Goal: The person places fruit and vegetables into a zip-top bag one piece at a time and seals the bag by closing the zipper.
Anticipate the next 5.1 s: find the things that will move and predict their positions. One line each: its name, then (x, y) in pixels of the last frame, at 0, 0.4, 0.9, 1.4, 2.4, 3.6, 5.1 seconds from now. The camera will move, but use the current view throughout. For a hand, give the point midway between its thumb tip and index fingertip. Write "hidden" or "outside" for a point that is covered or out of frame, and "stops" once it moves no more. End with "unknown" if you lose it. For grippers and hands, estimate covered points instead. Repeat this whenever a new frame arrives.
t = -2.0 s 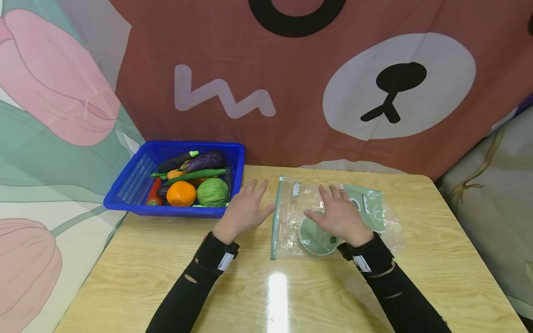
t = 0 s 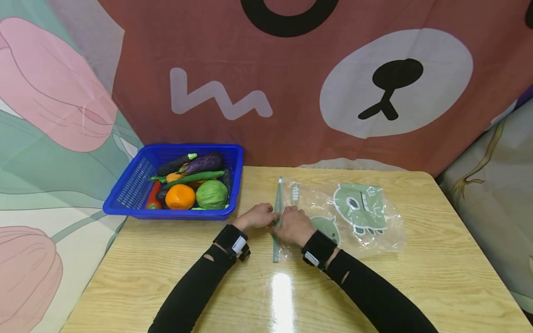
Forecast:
clear zip-top bag with green print: (338, 218) (339, 218) (335, 212) (307, 194) (307, 189) (313, 194) (316, 197)
green cucumber: (196, 177) (196, 177) (196, 177) (196, 177) (196, 177) (196, 177) (210, 177)
left hand: (279, 216) (280, 219) (276, 211) (263, 184) (259, 176) (234, 175) (206, 182)
right hand: (281, 223) (288, 222) (294, 206) (313, 184) (330, 175) (314, 184) (316, 185)

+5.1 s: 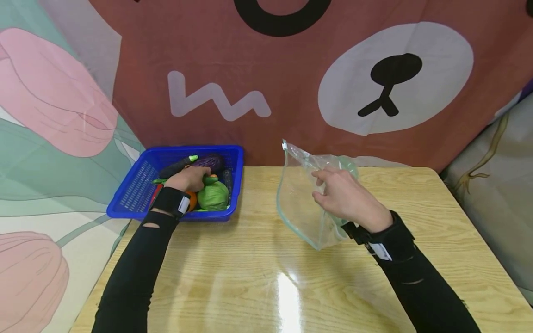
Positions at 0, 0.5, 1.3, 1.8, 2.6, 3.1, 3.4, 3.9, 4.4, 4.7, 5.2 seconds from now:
green cucumber: (208, 179) (200, 161) (197, 150) (218, 159) (304, 187) (305, 193) (316, 207) (318, 213) (316, 212) (324, 213) (323, 214)
left hand: (207, 183) (206, 164) (189, 135) (212, 140) (303, 171) (314, 190) (311, 175) (299, 171) (243, 160) (225, 157) (214, 162)
right hand: (315, 184) (316, 185) (320, 182) (319, 183) (319, 181) (319, 176) (326, 171) stops

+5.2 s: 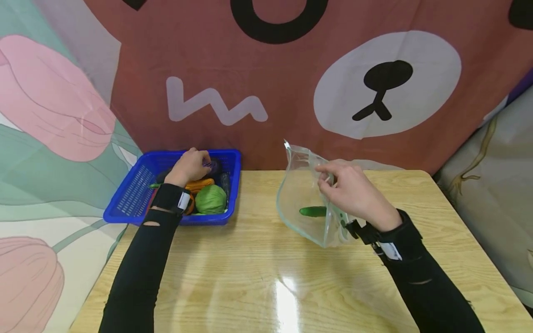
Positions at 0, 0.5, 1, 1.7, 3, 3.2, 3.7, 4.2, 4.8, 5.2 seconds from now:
clear zip-top bag with green print: (315, 196) (315, 198) (314, 200) (314, 199) (314, 202) (314, 203) (314, 203) (314, 203) (319, 206) (320, 207)
plump purple eggplant: (212, 168) (208, 167) (207, 169) (209, 168) (213, 147) (219, 144) (237, 150) (264, 166) (300, 190) (313, 194)
left hand: (211, 166) (204, 169) (203, 170) (204, 168) (209, 145) (211, 138) (226, 143) (254, 157) (304, 185) (321, 195)

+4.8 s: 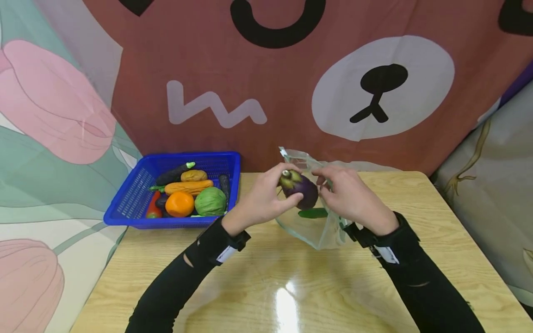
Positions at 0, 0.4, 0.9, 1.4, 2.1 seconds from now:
clear zip-top bag with green print: (318, 205) (319, 206) (317, 203) (311, 200) (307, 195)
plump purple eggplant: (300, 189) (312, 194) (307, 195) (315, 216) (319, 212)
left hand: (304, 184) (320, 194) (309, 196) (310, 190) (234, 176)
right hand: (318, 180) (320, 179) (319, 179) (315, 177) (315, 165)

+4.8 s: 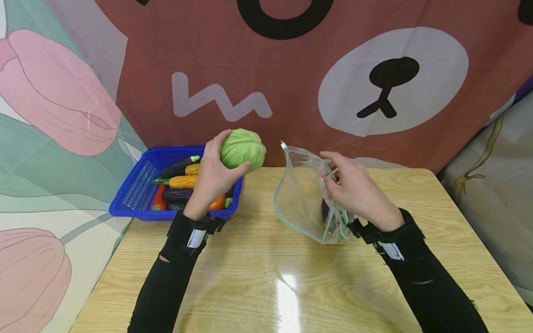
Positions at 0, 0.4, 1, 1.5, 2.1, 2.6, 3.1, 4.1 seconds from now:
clear zip-top bag with green print: (315, 196) (315, 196) (319, 215) (319, 200) (315, 197) (315, 200) (310, 203) (311, 203)
plump purple eggplant: (326, 211) (327, 211) (327, 214) (323, 206) (323, 196) (322, 189) stops
green cabbage: (243, 151) (262, 154) (304, 184) (298, 186) (310, 202) (308, 205) (311, 208) (313, 210)
left hand: (243, 146) (259, 150) (300, 177) (305, 184) (316, 203) (319, 209) (252, 174) (217, 195)

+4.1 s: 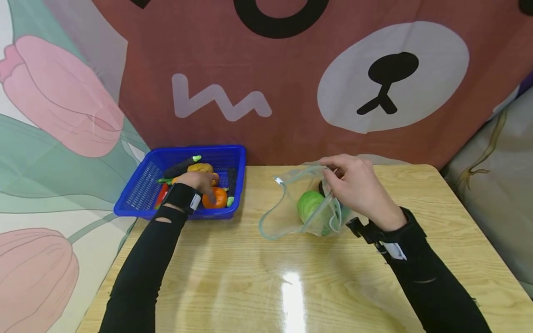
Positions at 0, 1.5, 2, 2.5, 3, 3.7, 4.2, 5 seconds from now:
orange: (215, 198) (218, 191) (229, 176) (253, 173) (294, 198) (312, 201) (301, 229) (298, 228)
left hand: (219, 194) (223, 184) (235, 174) (264, 169) (303, 193) (322, 200) (323, 199) (253, 158)

